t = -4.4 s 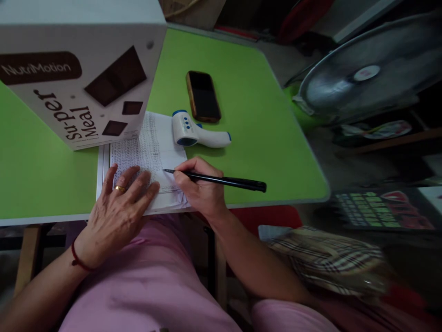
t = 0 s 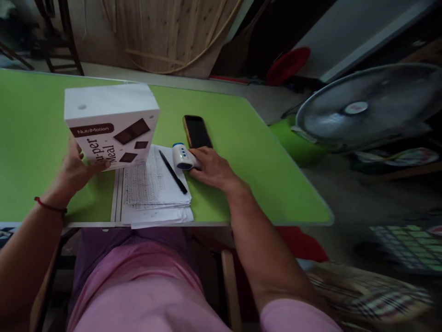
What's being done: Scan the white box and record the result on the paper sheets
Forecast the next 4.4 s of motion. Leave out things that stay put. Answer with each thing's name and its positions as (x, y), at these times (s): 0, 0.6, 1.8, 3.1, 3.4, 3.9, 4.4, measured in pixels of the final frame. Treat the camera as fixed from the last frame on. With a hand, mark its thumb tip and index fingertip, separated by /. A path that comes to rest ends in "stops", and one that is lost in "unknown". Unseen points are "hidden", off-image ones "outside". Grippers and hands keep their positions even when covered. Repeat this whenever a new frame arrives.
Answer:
white Super Meal box: (124, 142) (131, 157) (135, 157) (131, 162) (129, 161) (125, 139) (105, 140)
white and blue infrared thermometer: (189, 160) (194, 152) (156, 175) (214, 142) (189, 158) (188, 160) (192, 154)
right hand: (191, 169)/(185, 155) (188, 164)/(192, 150) (151, 177)/(146, 184) (198, 163)/(199, 149) (191, 165)/(187, 153) (193, 168)/(185, 153) (172, 169)/(173, 169)

